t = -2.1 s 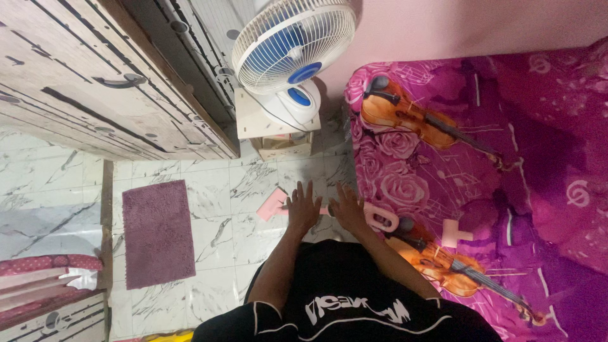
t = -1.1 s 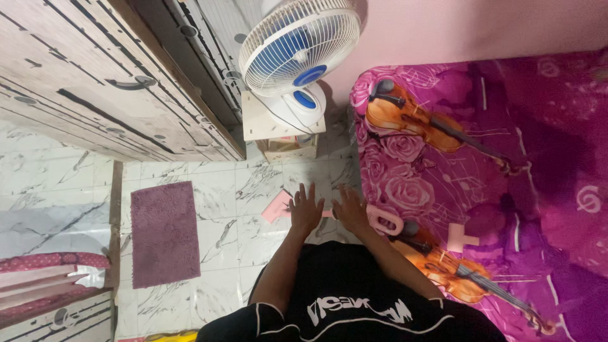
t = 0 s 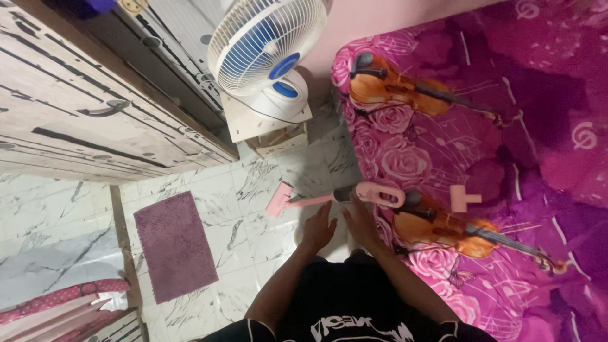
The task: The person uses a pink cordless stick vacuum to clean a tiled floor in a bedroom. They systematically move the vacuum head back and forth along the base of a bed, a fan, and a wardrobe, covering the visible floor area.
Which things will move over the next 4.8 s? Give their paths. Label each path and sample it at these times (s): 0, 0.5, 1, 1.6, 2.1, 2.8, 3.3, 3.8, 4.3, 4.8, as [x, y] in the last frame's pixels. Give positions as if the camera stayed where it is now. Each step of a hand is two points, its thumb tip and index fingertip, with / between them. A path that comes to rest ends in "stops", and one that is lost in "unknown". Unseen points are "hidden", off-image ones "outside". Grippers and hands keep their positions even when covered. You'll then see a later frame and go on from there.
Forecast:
pink cordless stick vacuum: [343, 195] [343, 195] [343, 195] [334, 211] [314, 230] [298, 239] [303, 217] [339, 211] [343, 182] [345, 166]
left hand: [335, 221]/[328, 202] [393, 227]/[382, 211] [404, 219]/[390, 207] [374, 234]/[361, 233] [343, 256]/[330, 255] [307, 285]/[297, 273] [310, 254]/[301, 244] [357, 247]/[344, 234] [365, 211]/[354, 199] [369, 184]/[355, 174]
right hand: [343, 209]/[352, 192] [416, 216]/[417, 204] [399, 200]/[405, 184] [380, 227]/[382, 218] [334, 267]/[334, 262] [298, 293]/[298, 288] [302, 257]/[300, 255] [341, 250]/[340, 247] [352, 214]/[353, 213] [357, 193]/[358, 190]

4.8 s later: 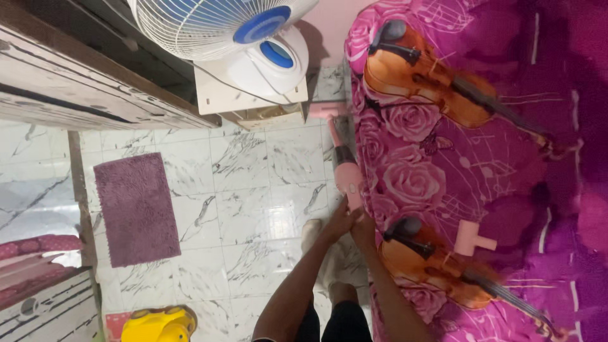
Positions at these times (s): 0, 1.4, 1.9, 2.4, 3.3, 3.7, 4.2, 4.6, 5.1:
pink cordless stick vacuum: [344, 160] [339, 142] [339, 140] [335, 125] [339, 113] [339, 123] [337, 114] [343, 134] [343, 110]
left hand: [365, 206]/[350, 186] [355, 188]/[340, 170] [355, 186]/[339, 167] [353, 166]/[337, 149] [343, 142]/[343, 136] [345, 161]/[341, 152] [323, 189]/[322, 184] [326, 197]/[329, 191] [339, 197]/[343, 190]
right hand: [348, 210]/[351, 205] [343, 190]/[343, 189] [343, 189]/[343, 184] [339, 171]/[343, 167] [353, 150]/[344, 158] [349, 163]/[349, 174] [345, 148]/[353, 137] [353, 175]/[358, 161] [348, 142]/[355, 123]

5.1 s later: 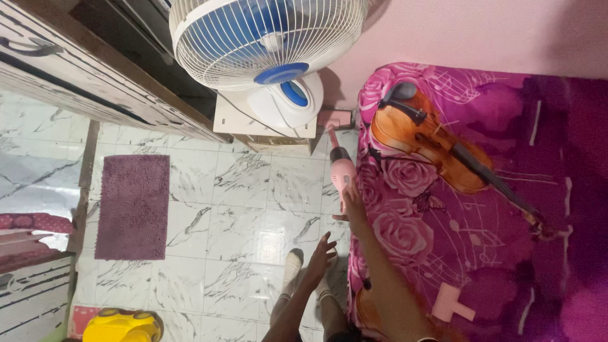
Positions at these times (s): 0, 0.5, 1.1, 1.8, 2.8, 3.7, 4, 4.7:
pink cordless stick vacuum: [340, 159] [338, 182] [341, 176] [340, 156] [342, 162] [337, 180] [338, 169] [336, 189]
left hand: [322, 240]/[328, 233] [327, 235]/[328, 226] [324, 231]/[326, 223] [312, 235]/[314, 227] [315, 238]/[318, 230] [318, 237]/[323, 229] [317, 240]/[320, 233] [323, 233]/[327, 225]
right hand: [340, 189]/[350, 172] [339, 225]/[350, 211] [344, 216]/[356, 204] [341, 190]/[352, 176] [346, 195]/[357, 186] [338, 221]/[349, 211] [338, 207]/[350, 197] [333, 229]/[333, 237]

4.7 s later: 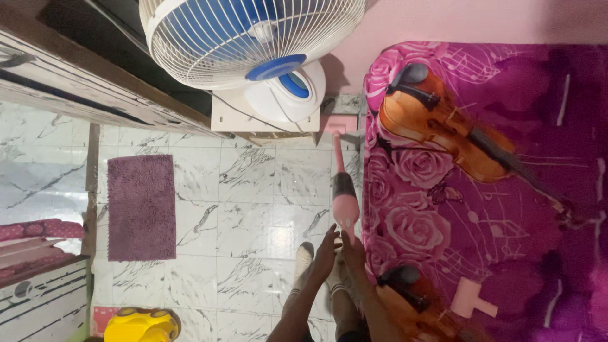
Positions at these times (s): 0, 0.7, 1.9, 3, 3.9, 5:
pink cordless stick vacuum: [343, 186] [350, 185] [352, 199] [346, 194] stops
left hand: [331, 235]/[335, 226] [330, 247]/[336, 239] [344, 251]/[345, 236] [343, 239]/[349, 233] [342, 239]/[344, 231] [348, 249]/[340, 241]
right hand: [342, 229]/[342, 237] [354, 228]/[355, 243] [352, 243]/[358, 247] [352, 239]/[349, 244] [354, 233]/[353, 248] [349, 236]/[345, 241]

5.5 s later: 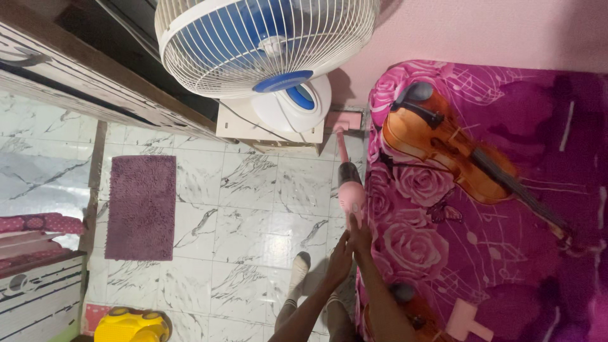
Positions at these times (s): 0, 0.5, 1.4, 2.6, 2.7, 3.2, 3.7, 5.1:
pink cordless stick vacuum: [349, 176] [348, 195] [340, 225] [337, 233] [335, 215] [315, 201] [321, 190] [321, 202]
left hand: [351, 240]/[346, 229] [354, 251]/[350, 238] [335, 294]/[340, 278] [324, 299]/[326, 281] [316, 281]/[319, 266] [291, 242]/[296, 232] [298, 230]/[303, 222] [265, 248]/[281, 247]
right hand: [351, 212]/[350, 221] [351, 237]/[354, 245] [340, 263]/[342, 267] [328, 276]/[329, 278] [324, 258]/[324, 261] [299, 240]/[312, 230] [308, 226]/[320, 217] [307, 238]/[323, 229]

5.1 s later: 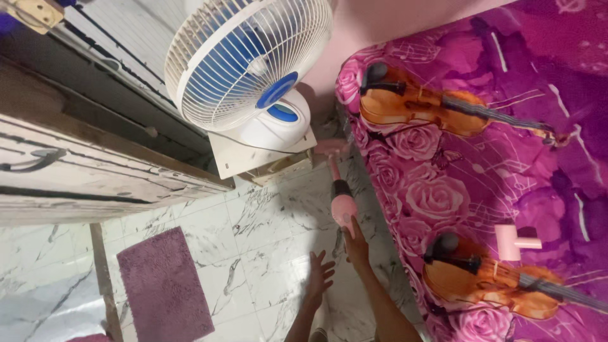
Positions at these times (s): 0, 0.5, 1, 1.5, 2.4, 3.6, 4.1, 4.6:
pink cordless stick vacuum: [341, 191] [357, 177] [352, 165] [366, 188] [362, 184] [351, 167] [376, 215] [376, 229]
left hand: [311, 252]/[323, 249] [335, 253]/[342, 245] [349, 258]/[356, 249] [358, 252]/[362, 245] [369, 224]/[367, 220] [380, 210]/[369, 204] [405, 257]/[396, 250] [417, 267]/[399, 261]
right hand: [344, 227]/[353, 215] [370, 212]/[375, 197] [366, 193]/[370, 180] [383, 213]/[384, 200] [382, 218]/[382, 204] [370, 196]/[369, 182] [406, 253]/[407, 236] [522, 296]/[521, 313]

